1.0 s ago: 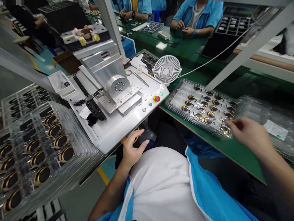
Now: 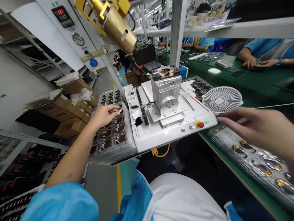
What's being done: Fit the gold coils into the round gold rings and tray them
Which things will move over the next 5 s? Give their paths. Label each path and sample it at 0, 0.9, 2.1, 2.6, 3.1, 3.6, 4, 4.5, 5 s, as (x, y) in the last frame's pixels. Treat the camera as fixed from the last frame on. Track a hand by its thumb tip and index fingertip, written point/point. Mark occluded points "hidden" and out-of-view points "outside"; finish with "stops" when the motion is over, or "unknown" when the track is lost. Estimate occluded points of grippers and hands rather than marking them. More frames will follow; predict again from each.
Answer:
round gold ring case: (166, 71) (186, 72) (200, 135) (188, 157) (181, 154) (180, 155) (186, 161) (173, 152) (173, 161)
round gold ring case: (119, 110) (161, 72) (156, 63) stops
black disc with gold coil: (253, 138) (253, 138) (253, 138) (253, 138) (254, 137) (255, 135) (196, 148) (179, 138) (172, 139)
left hand: (120, 113)/(120, 110) (159, 71)/(159, 73) (183, 158)/(183, 148) (189, 161)/(188, 149) (182, 156)/(180, 147) (183, 158)/(181, 150) (188, 170)/(187, 149) (175, 158)/(175, 141) (176, 170)/(171, 142)
right hand: (208, 113)/(212, 115) (184, 78)/(187, 68) (198, 135)/(204, 122) (187, 168)/(191, 147) (246, 134)/(248, 132) (244, 136)/(242, 134) (195, 147)/(193, 147) (181, 130)/(185, 132) (180, 127)/(186, 131)

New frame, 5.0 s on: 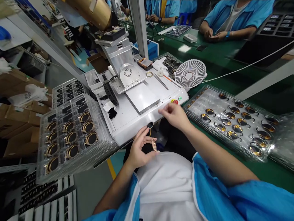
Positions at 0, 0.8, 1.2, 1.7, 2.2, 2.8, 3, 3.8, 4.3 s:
round gold ring case: (154, 145) (163, 148) (158, 142) (155, 138) (156, 139) (156, 139) (157, 138) (149, 135) (151, 135)
black disc with gold coil: (150, 125) (165, 127) (168, 129) (158, 137) (160, 138) (160, 139) (161, 137) (151, 136) (151, 135)
left hand: (158, 153)/(150, 128) (165, 155)/(166, 135) (161, 151)/(155, 129) (158, 147)/(151, 131) (158, 148)/(150, 132) (158, 148)/(151, 133) (160, 147)/(153, 133) (154, 142)/(142, 124) (157, 142)/(143, 125)
right hand: (156, 111)/(163, 113) (160, 131)/(160, 128) (163, 132)/(166, 131) (155, 141)/(161, 134) (156, 141)/(161, 134) (151, 142)/(159, 139) (154, 141)/(163, 140) (155, 96)/(162, 100) (149, 137)/(157, 136)

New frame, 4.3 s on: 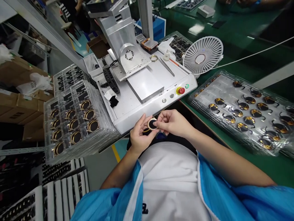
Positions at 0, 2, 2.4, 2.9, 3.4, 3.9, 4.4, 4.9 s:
round gold ring case: (153, 124) hidden hidden hidden hidden hidden outside outside
round gold ring case: outside outside outside outside (188, 100) (184, 101) (176, 120) (161, 128)
round gold ring case: hidden (47, 113) (31, 102) outside outside stops
black disc with gold coil: (153, 124) hidden hidden hidden hidden hidden outside outside
left hand: (159, 131)/(145, 113) (57, 115)/(58, 113) (56, 115)/(60, 117) (105, 5)/(106, 15) (133, 41)/(124, 16) (136, 123)/(138, 110) (173, 125)/(170, 116) (159, 129)/(157, 121)
right hand: (151, 126)/(159, 126) (181, 79)/(184, 80) (119, 17)/(114, 8) outside (185, 97)/(187, 86) (180, 103)/(183, 88) (169, 133)/(172, 112) (229, 83)/(230, 82)

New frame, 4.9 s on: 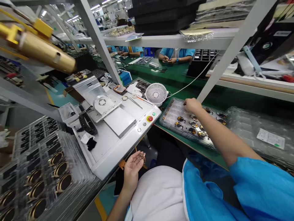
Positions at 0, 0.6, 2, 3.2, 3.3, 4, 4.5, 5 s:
round gold ring case: (141, 158) (148, 157) (136, 165) (146, 167) (146, 167) (136, 161) (139, 163) (140, 162)
black disc with gold coil: (186, 103) (165, 123) (132, 150) (141, 150) (142, 150) (138, 160) stops
left hand: (141, 160)/(139, 152) (148, 165)/(145, 150) (136, 171)/(136, 148) (149, 174)/(146, 158) (148, 173)/(147, 158) (138, 169)/(131, 154) (143, 171)/(135, 156) (144, 172)/(135, 156)
right hand: (181, 106)/(182, 105) (166, 121)/(164, 119) (133, 122)/(138, 122) (140, 156)/(143, 150) (140, 157)/(144, 150) (138, 162)/(145, 158) (138, 164)/(143, 155) (138, 164)/(143, 154)

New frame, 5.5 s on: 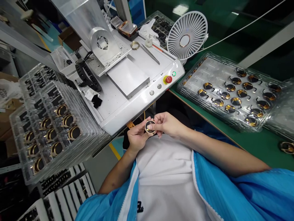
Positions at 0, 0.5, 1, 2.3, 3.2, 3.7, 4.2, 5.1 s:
round gold ring case: (150, 126) (138, 119) (143, 122) (289, 125) hidden hidden hidden hidden
round gold ring case: hidden hidden hidden hidden hidden hidden (21, 133) outside
black disc with gold coil: (150, 126) (138, 119) (143, 122) (289, 125) hidden hidden hidden hidden
left hand: (153, 134)/(146, 121) (140, 125)/(136, 114) (149, 128)/(133, 111) (157, 122)/(153, 112) (143, 124)/(141, 121) (55, 130)/(46, 122) (36, 129)/(43, 129) outside
right hand: (144, 129)/(156, 127) (139, 93)/(150, 96) (139, 101)/(150, 101) (282, 124)/(277, 126) unknown

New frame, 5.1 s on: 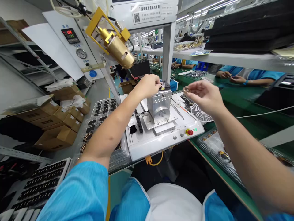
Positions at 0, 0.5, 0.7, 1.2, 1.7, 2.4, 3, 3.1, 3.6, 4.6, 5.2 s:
round gold ring case: (187, 90) (192, 142) (192, 144) (181, 159) (176, 163) (176, 166) (167, 161) (166, 162) (170, 169) (171, 168) (169, 164)
black disc with gold coil: (230, 150) (230, 150) (230, 150) (230, 150) (228, 148) (224, 146) (173, 149) (171, 149) (167, 147) (178, 154) (169, 163)
left hand: (159, 86)/(158, 89) (162, 106)/(161, 89) (157, 140)/(161, 123) (179, 168)/(177, 154) (176, 168)/(175, 156) (178, 174)/(176, 161) (166, 166)/(170, 152) (165, 165)/(168, 151) (175, 183)/(167, 149) (174, 182)/(170, 155) (171, 176)/(165, 156)
right hand: (183, 96)/(188, 89) (192, 143)/(193, 129) (190, 144)/(193, 130) (180, 168)/(183, 148) (210, 148)/(210, 145) (218, 145)/(216, 143) (177, 142)/(178, 145) (174, 129)/(178, 131) (171, 139)/(175, 145) (174, 156)/(177, 156) (168, 166)/(175, 161)

